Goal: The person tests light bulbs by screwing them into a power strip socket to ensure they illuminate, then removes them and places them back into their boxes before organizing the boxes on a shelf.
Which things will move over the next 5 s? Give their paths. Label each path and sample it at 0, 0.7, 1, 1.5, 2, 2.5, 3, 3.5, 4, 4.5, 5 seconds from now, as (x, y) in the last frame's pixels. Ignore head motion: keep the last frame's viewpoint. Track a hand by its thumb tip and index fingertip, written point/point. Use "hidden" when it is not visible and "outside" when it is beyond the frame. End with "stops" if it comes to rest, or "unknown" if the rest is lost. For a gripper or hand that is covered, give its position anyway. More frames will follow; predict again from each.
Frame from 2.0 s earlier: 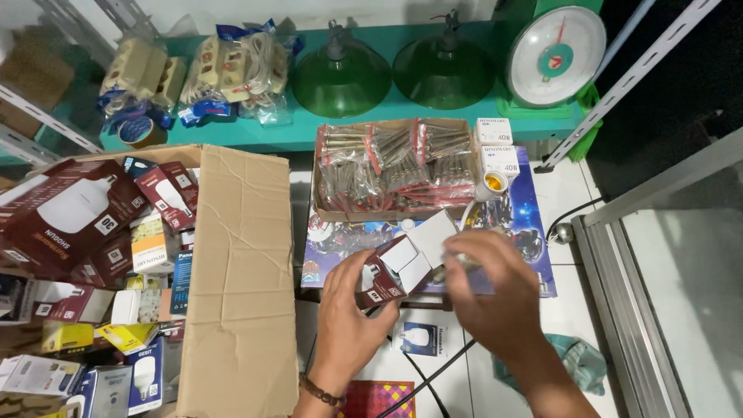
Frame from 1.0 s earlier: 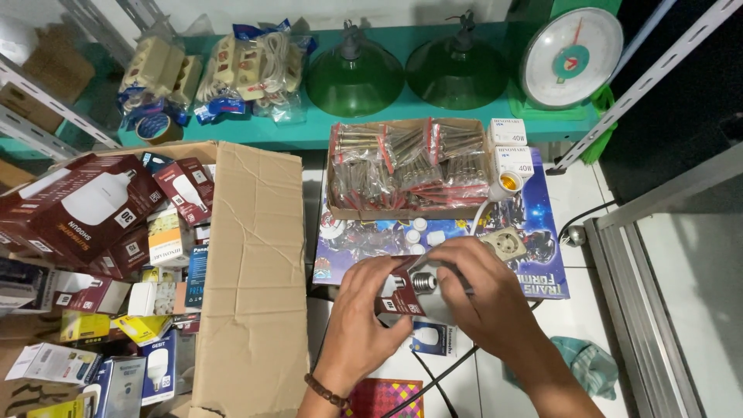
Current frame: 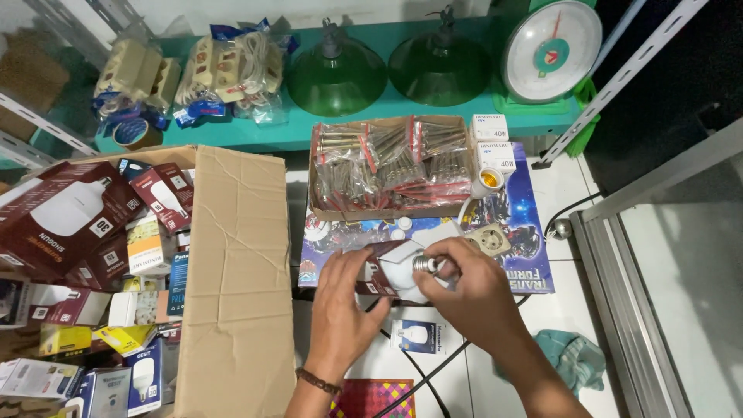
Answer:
white LED light bulb: (409, 267) (471, 250) (538, 213) (555, 151) (522, 157) (513, 155) stops
maroon 10-watt Shogun bulb box: (381, 272) (349, 239) (355, 247) stops
left hand: (382, 299)/(372, 252) (368, 267)/(327, 244) (379, 267)/(304, 228) (462, 232)/(453, 212) (494, 198)/(478, 172) (491, 195)/(482, 176) stops
right hand: (419, 275)/(427, 261) (495, 217)/(466, 217) (575, 193)/(535, 191) (536, 174)/(563, 133) (526, 184)/(520, 134) (516, 170)/(505, 124) (499, 159)/(527, 129) (509, 164)/(507, 123) (505, 164)/(515, 127) (494, 151)/(532, 138) (504, 166)/(506, 128)

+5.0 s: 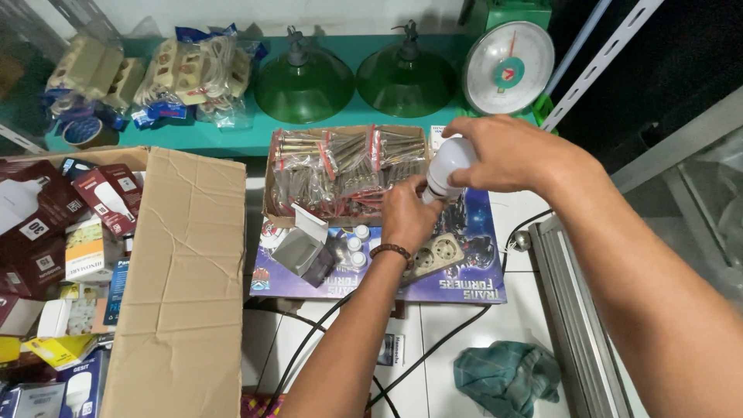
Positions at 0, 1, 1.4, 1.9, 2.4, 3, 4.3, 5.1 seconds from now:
left hand: (440, 206)/(433, 186) (437, 205)/(432, 188) (417, 251)/(408, 221) (420, 302)/(400, 256) stops
right hand: (441, 173)/(448, 137) (437, 173)/(452, 139) (439, 169)/(462, 112) (435, 211)/(451, 189) (430, 208)/(432, 190) (429, 204)/(436, 190) stops

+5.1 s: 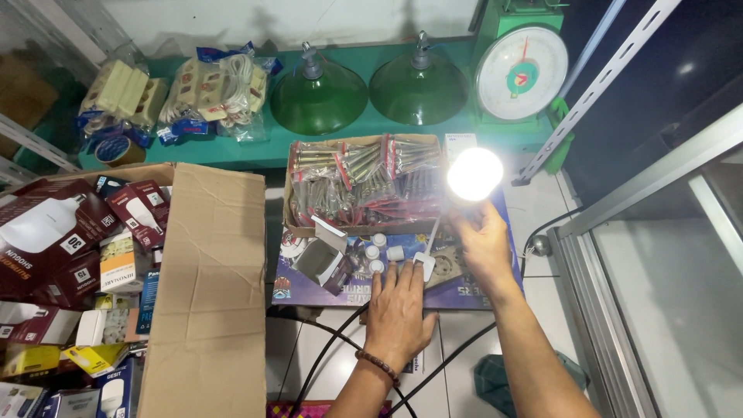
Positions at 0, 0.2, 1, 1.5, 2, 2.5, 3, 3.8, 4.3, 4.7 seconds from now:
left hand: (437, 314)/(420, 264) (436, 313)/(419, 265) (441, 283)/(429, 246) (458, 211)/(448, 198) (457, 210)/(452, 198) (458, 210)/(451, 197) (457, 211)/(448, 196) (457, 211)/(452, 195) (455, 213)/(448, 198) (457, 212)/(452, 193)
right hand: (448, 209)/(451, 202) (449, 210)/(452, 202) (487, 155)/(504, 142) (447, 162)/(481, 150) (456, 177)/(466, 150) (454, 185)/(460, 151) (445, 170)/(482, 143) (457, 186)/(460, 141) (444, 174)/(479, 144) (455, 183)/(472, 144)

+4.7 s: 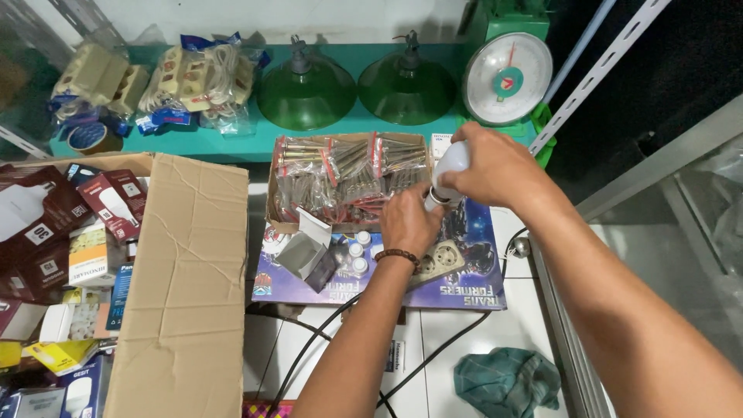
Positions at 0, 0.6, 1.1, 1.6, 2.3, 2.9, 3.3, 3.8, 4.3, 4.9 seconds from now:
white LED light bulb: (450, 168) (430, 186) (306, 243) (302, 256) (300, 275) (295, 272) hidden hidden hidden hidden
maroon 10-watt Shogun bulb box: (308, 258) (307, 264) (303, 272) (304, 279) (303, 283) (303, 283) (306, 277) stops
left hand: (441, 210)/(437, 192) (314, 256)/(317, 258) (280, 262)/(281, 256) (277, 267)/(284, 273) (277, 274)/(283, 277) (268, 268)/(278, 271) (284, 276)/(281, 266) (281, 279)/(288, 268) (275, 279)/(288, 267) (275, 280)/(288, 266)
right hand: (439, 180)/(457, 142) (431, 202)/(460, 151) (298, 264)/(311, 209) (298, 280)/(298, 233) (301, 291)/(297, 264) (317, 274)/(306, 257) (297, 281)/(331, 216) (297, 287)/(291, 268) stops

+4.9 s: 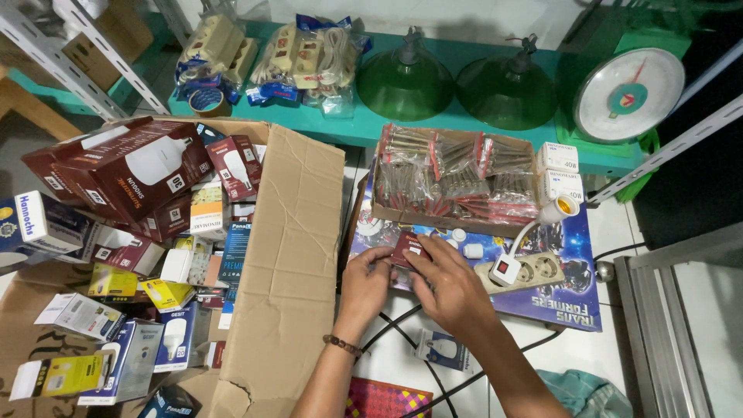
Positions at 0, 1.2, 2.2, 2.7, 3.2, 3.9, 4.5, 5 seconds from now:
maroon 10-watt Shogun bulb box: (410, 258) (414, 261) (419, 236) (423, 223) (419, 227) (447, 226) (465, 216) (471, 202)
left hand: (385, 262)/(395, 251) (390, 257)/(390, 251) (397, 279)/(397, 234) (402, 269)/(401, 222) (419, 248)/(412, 226) (388, 230)/(402, 230) (425, 236)/(426, 224) (455, 248)/(437, 210)
right hand: (413, 274)/(405, 256) (426, 287)/(435, 241) (425, 259)/(454, 225) (436, 251)/(448, 215) (439, 253)/(439, 213) (449, 252)/(490, 192) (467, 247)/(505, 196) (476, 241)/(498, 208)

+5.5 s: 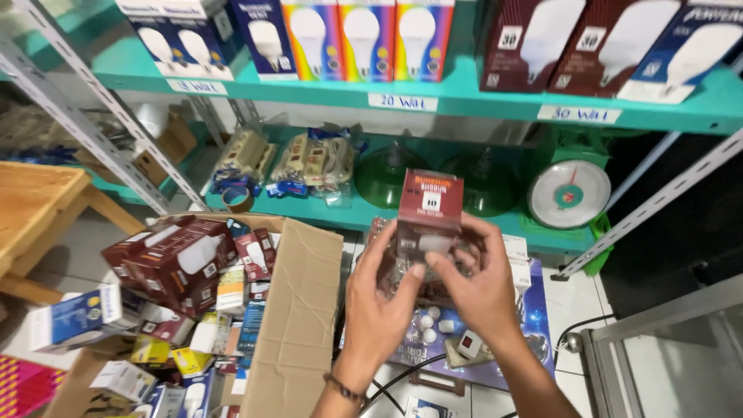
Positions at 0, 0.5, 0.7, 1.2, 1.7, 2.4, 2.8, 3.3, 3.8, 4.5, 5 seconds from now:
maroon 10-watt Shogun bulb box: (428, 217) outside outside hidden hidden outside outside outside outside hidden hidden
left hand: (416, 268)/(392, 221) outside outside unknown
right hand: (430, 258)/(455, 217) (452, 25)/outside outside unknown

